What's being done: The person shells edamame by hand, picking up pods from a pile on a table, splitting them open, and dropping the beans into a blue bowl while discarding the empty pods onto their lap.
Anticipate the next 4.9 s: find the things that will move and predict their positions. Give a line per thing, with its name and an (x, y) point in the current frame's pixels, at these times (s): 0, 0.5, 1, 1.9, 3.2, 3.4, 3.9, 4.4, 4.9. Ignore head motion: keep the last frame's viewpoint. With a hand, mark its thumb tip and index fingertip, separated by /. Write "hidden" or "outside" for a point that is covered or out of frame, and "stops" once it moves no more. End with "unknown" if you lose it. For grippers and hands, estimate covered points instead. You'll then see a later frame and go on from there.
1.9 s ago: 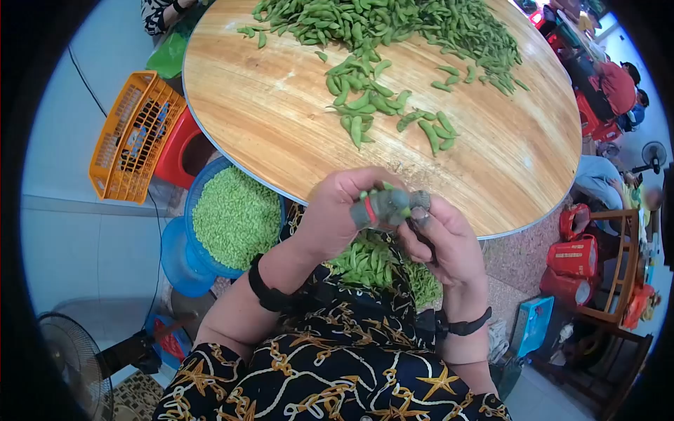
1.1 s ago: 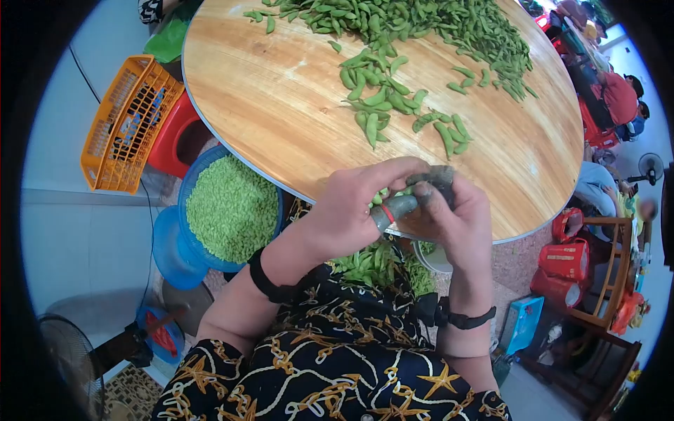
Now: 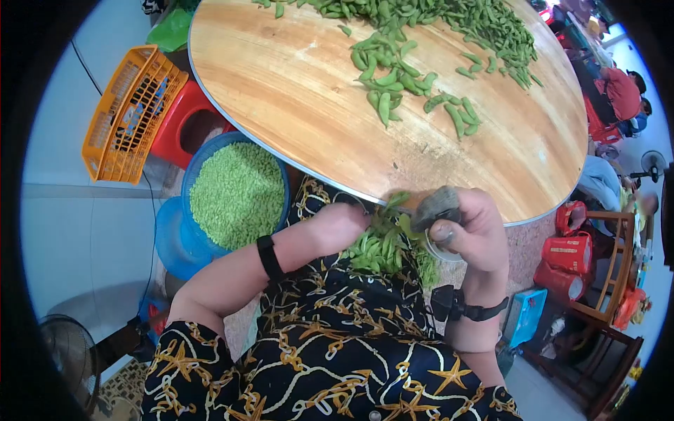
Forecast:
green edamame pod: hidden hidden hidden (421, 194) (424, 168) (429, 172) (426, 172) (441, 181) (423, 159)
handful of shelled beans: hidden hidden hidden hidden hidden hidden hidden (418, 153) (401, 162)
left hand: (355, 228)/(358, 223) (263, 215)/(262, 206) (347, 140)/(354, 121) (435, 181)/(417, 175) (416, 153)/(418, 154) (428, 150)/(430, 162) (432, 173)/(427, 177) (443, 172)/(445, 170) (425, 175)/(422, 140)
right hand: (430, 229)/(422, 222) (412, 114)/(405, 102) (443, 119)/(442, 110) (436, 184)/(429, 199) (436, 174)/(419, 185) (452, 180)/(431, 192) (439, 190)/(430, 201) (445, 190)/(430, 197) (437, 180)/(430, 188)

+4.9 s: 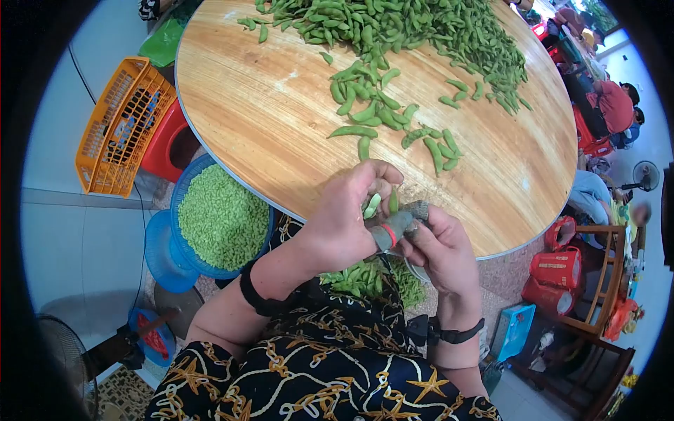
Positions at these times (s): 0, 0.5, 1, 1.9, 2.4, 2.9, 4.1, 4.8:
green edamame pod: (394, 202) (403, 196) (414, 211) hidden hidden hidden hidden hidden
green edamame pod: hidden hidden (454, 167) (452, 168) (434, 221) (407, 224) hidden hidden
green edamame pod: hidden hidden hidden hidden (445, 191) (445, 191) (446, 184) (415, 232)
handful of shelled beans: (372, 205) (374, 201) (376, 217) (361, 221) (392, 223) (375, 210) (371, 220) (373, 215)
left hand: (396, 219)/(394, 183) (396, 208)/(402, 178) (399, 229)/(403, 205) (392, 224)/(391, 219) (421, 239)/(421, 224) (407, 216)/(409, 204) (411, 236)/(420, 215) (406, 215)/(406, 207)
right hand: (408, 223)/(400, 231) (415, 211)/(410, 216) (429, 208)/(417, 214) (462, 177)/(467, 175) (454, 216)/(445, 216) (421, 223)/(409, 238) (450, 195)/(458, 192) (426, 231)/(414, 252)

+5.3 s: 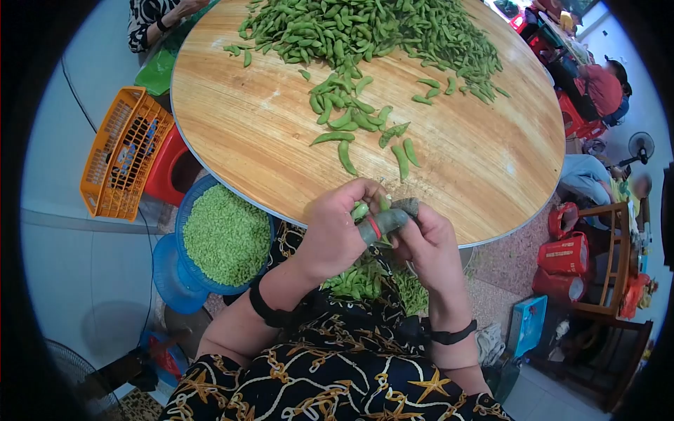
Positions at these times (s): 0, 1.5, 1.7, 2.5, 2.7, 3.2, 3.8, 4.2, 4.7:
green edamame pod: (411, 153) (381, 206) (379, 204) (350, 193) (341, 176) hidden hidden hidden hidden
green edamame pod: (401, 161) (401, 161) (401, 161) (401, 161) (369, 154) (370, 181) (381, 205) (380, 195) (372, 205)
handful of shelled beans: (359, 210) hidden (347, 203) hidden hidden hidden hidden (350, 202) (350, 212)
left hand: (391, 215)/(386, 203) (375, 191)/(380, 191) (376, 196)/(378, 198) (337, 177)/(344, 173) (331, 180)/(344, 174) (374, 193)/(375, 180) (376, 211)/(377, 206) (378, 218)/(385, 192) (374, 214)/(371, 163)
right hand: (397, 216)/(389, 223) (400, 216)/(385, 232) (393, 216)/(382, 232) (367, 184)/(366, 178) (399, 156)/(396, 148) (394, 192)/(384, 208) (393, 217)/(388, 236) (394, 216)/(390, 231) (387, 203)/(382, 202)

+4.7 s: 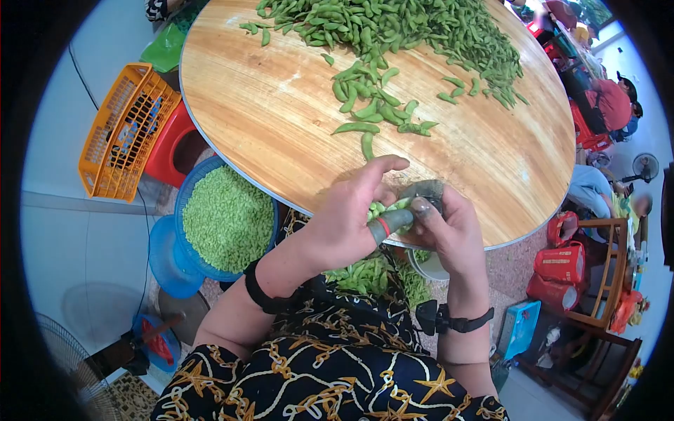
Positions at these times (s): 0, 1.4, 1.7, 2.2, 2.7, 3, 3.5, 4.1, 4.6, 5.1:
green edamame pod: (400, 204) (424, 188) (424, 188) (424, 188) (424, 188) (424, 188) hidden hidden hidden hidden
green edamame pod: (411, 128) (407, 138) (420, 199) (388, 183) (394, 201) (390, 206) (386, 174) (381, 217) hidden hidden
curved edamame pod: (366, 146) (366, 146) (366, 146) (366, 146) (366, 146) (366, 146) (366, 146) (366, 146) (371, 141) (383, 167)
handful of shelled beans: (375, 209) (360, 194) (361, 200) (362, 209) (360, 198) (359, 192) (357, 182) hidden hidden hidden
left hand: (400, 213)/(402, 160) (398, 209)/(406, 194) (415, 207)/(422, 182) (378, 172)/(390, 173) (390, 189)/(399, 188) (389, 189)/(391, 194) (383, 192)/(382, 171) (372, 215)/(386, 190) (201, 183)/(202, 172) (353, 174)/(379, 147)
right hand: (414, 203)/(408, 201) (422, 149)/(427, 136) (424, 195)/(426, 205) (410, 224)/(419, 221) (420, 210)/(405, 232) (406, 211)/(397, 228) (403, 195)/(392, 201) (402, 186)/(382, 188) (370, 168)/(386, 166) (391, 180)/(404, 182)

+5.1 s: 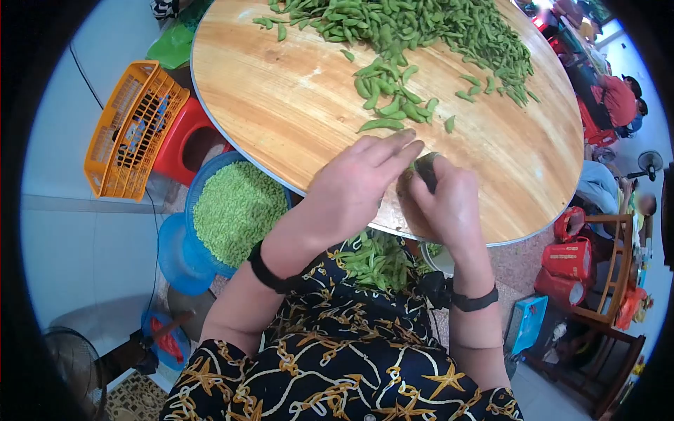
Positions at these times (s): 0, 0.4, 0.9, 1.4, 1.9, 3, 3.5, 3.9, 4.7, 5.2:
curved edamame pod: (410, 164) (421, 187) (430, 187) (435, 198) (409, 170) hidden hidden hidden hidden hidden
green edamame pod: hidden hidden hidden hidden hidden (454, 135) (436, 209) (433, 220) (416, 191) hidden
green edamame pod: hidden hidden hidden hidden hidden hidden (473, 135) (473, 135) (462, 126) (454, 203)
left hand: (382, 171)/(409, 145) (422, 187)/(419, 182) (427, 182)/(421, 168) (430, 209)/(422, 203) (402, 184)/(416, 172) (436, 229)/(446, 221) (433, 192)/(436, 184) (437, 201)/(439, 194) (397, 194)/(424, 174) (448, 195)/(453, 173)
right hand: (417, 177)/(429, 179) (446, 196)/(435, 197) (451, 203)/(437, 228) (439, 214)/(430, 224) (431, 183)/(427, 202) (443, 144)/(463, 151) (454, 207)/(446, 224) (452, 210)/(442, 227) (471, 129)/(469, 115) (456, 188)/(446, 193)

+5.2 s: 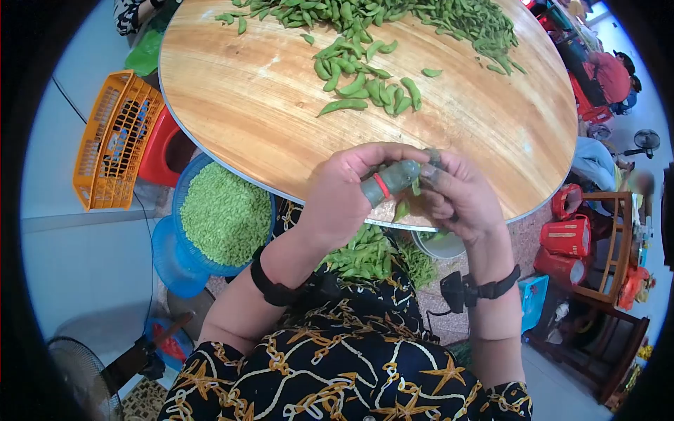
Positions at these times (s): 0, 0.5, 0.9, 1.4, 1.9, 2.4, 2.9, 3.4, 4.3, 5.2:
green edamame pod: (415, 184) (416, 195) (400, 222) (409, 221) (392, 172) (402, 194) hidden hidden hidden hidden
green edamame pod: (412, 92) (412, 92) (412, 92) (412, 92) (412, 92) (412, 92) (405, 199) (404, 169) (394, 175) hidden
green edamame pod: hidden hidden hidden hidden hidden hidden (415, 113) (415, 113) (415, 113) (412, 133)
handful of shelled beans: hidden hidden (367, 188) (366, 194) (363, 168) (366, 172) (369, 177) (373, 181) (372, 181) (359, 178)
left hand: (412, 175)/(419, 150) (399, 176)/(407, 173) (407, 192)/(402, 189) (407, 191)/(394, 193) (399, 192)/(394, 183) (389, 182)/(400, 169) (395, 187)/(409, 165) (404, 188)/(403, 174) (405, 193)/(402, 174) (396, 199)/(401, 173)
right hand: (423, 168)/(413, 174) (418, 198)/(408, 211) (423, 200)/(411, 230) (416, 201)/(410, 221) (406, 182)/(395, 194) (439, 88)/(441, 78) (424, 174)/(411, 182) (435, 192)/(418, 217) (413, 186)/(403, 190) (422, 151)/(422, 136)

